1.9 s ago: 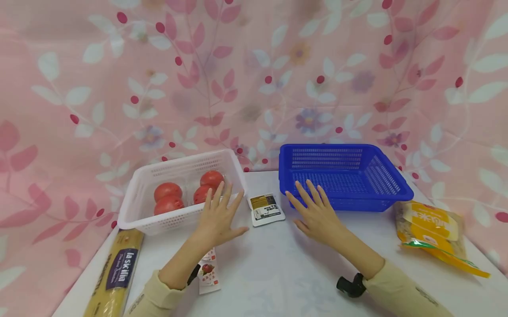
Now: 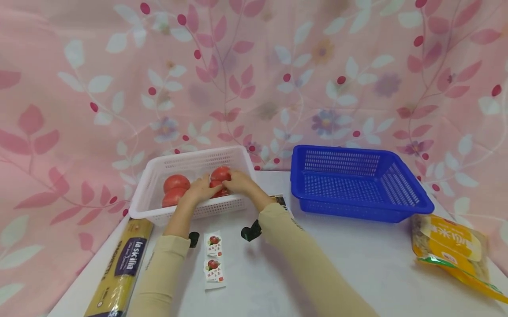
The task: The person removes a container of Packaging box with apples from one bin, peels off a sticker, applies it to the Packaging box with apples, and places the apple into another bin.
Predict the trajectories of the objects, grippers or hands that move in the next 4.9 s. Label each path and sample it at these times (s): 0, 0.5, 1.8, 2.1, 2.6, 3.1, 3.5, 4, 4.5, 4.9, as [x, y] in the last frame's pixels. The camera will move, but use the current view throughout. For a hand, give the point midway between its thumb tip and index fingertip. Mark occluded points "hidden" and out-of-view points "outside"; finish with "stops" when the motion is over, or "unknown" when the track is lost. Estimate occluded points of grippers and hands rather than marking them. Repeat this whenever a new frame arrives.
clear plastic box of red fruit: [218, 181] [219, 181] [221, 181] [221, 180] [220, 175] [218, 166] [232, 170] [263, 193] [284, 226] [288, 242]
left hand: [212, 179] [214, 178] [215, 177] [215, 176] [209, 167] [209, 158] [226, 168] [261, 202] [284, 241] [290, 259]
right hand: [223, 177] [225, 177] [228, 176] [228, 175] [225, 166] [224, 159] [241, 165] [272, 189] [294, 227] [299, 246]

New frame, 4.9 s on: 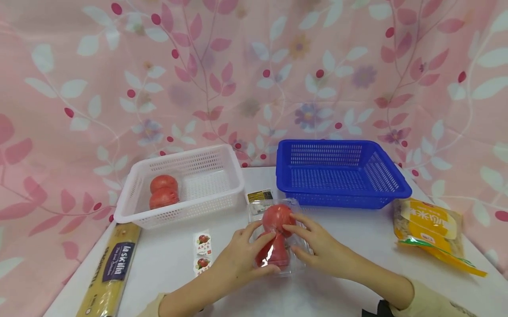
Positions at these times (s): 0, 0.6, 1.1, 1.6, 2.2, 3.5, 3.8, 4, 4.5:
clear plastic box of red fruit: [274, 236] [274, 247] stops
white sticker backing strip: [202, 254] [202, 254] [202, 254] [202, 254] [207, 259] [213, 258] [214, 259] [216, 257] [218, 252]
fruit label sticker: [203, 243] [203, 243] [203, 243] [204, 243] [205, 243] [219, 242] [223, 243] [223, 245] [223, 237]
left hand: [277, 252] [275, 261] [270, 258] [227, 245] [202, 253] [219, 264] [220, 264] [220, 259] [220, 252]
right hand: [286, 239] [285, 250] [286, 246] [286, 237] [267, 252] [263, 267] [263, 269] stops

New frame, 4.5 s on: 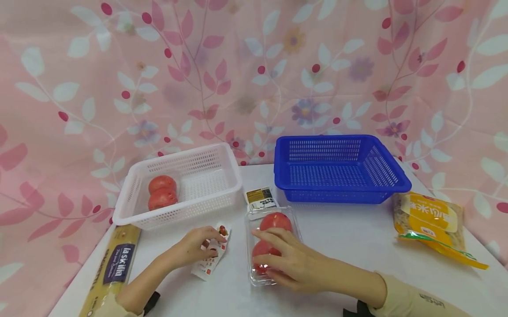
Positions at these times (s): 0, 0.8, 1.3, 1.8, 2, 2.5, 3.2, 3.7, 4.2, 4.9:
white sticker backing strip: [214, 253] [243, 238] [247, 247] [250, 259] [256, 265] [258, 269] [230, 269] [220, 259] [214, 257] [212, 253]
fruit label sticker: [222, 237] [249, 221] [252, 232] [257, 251] [268, 248] [269, 238] [274, 218] [277, 216] [276, 221] [271, 230]
left hand: [219, 251] [248, 246] [260, 259] [265, 271] [268, 279] [268, 283] [241, 266] [225, 250] [212, 254] [219, 252]
right hand: [258, 270] [254, 243] [261, 254] [268, 258] [273, 249] [281, 237] [290, 222] [289, 222] [283, 227] [279, 240]

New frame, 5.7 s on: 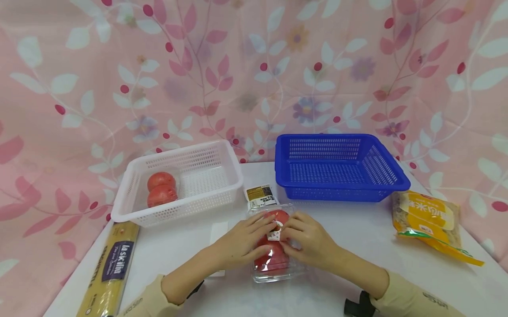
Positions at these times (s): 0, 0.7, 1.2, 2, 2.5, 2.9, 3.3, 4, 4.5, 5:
clear plastic box of red fruit: [274, 243] [274, 243] [274, 243] [274, 243] [274, 243] [274, 244] [275, 242] [290, 241] [310, 210] [341, 170]
fruit label sticker: [275, 232] hidden hidden [276, 237] [276, 237] [275, 236] [277, 234] [292, 231] [314, 201] [345, 161]
left hand: [272, 237] [274, 241] [280, 245] [280, 248] [271, 255] [274, 255] [282, 253] [296, 253] [316, 231] [348, 184]
right hand: [281, 243] [272, 249] [269, 261] [269, 269] [278, 273] [283, 243] [278, 243] [291, 241] [314, 212] [345, 168]

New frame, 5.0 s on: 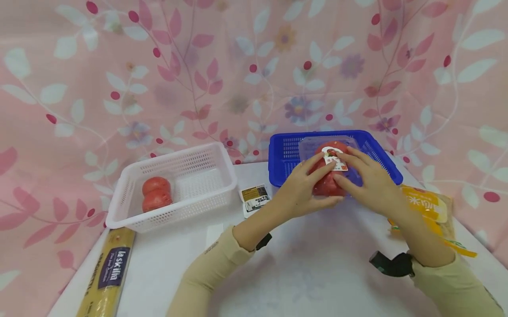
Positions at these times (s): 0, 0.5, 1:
clear plastic box of red fruit: [330, 168] [343, 157] [344, 164]
fruit label sticker: [334, 158] [343, 140] hidden
left hand: [338, 182] [349, 151] [350, 156]
right hand: [334, 166] [344, 143] [347, 151]

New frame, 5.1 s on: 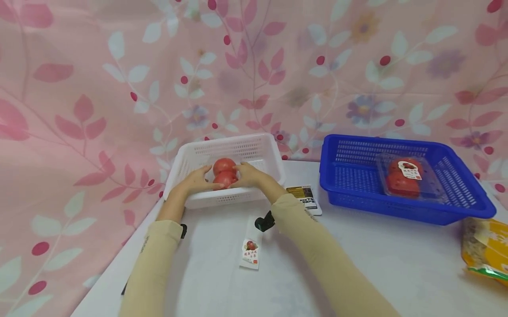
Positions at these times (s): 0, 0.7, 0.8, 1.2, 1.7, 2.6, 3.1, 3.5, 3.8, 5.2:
clear plastic box of red fruit: [225, 173] [229, 172] [229, 172] [229, 170] [231, 162] [256, 158] [286, 175] [309, 203] [315, 231] [313, 246]
left hand: [216, 175] [220, 175] [220, 175] [220, 173] [223, 165] [249, 161] [276, 187] [299, 224] [303, 251] [286, 252]
right hand: [228, 178] [231, 176] [231, 176] [231, 175] [233, 164] [257, 160] [292, 186] [320, 220] [325, 246] [328, 262]

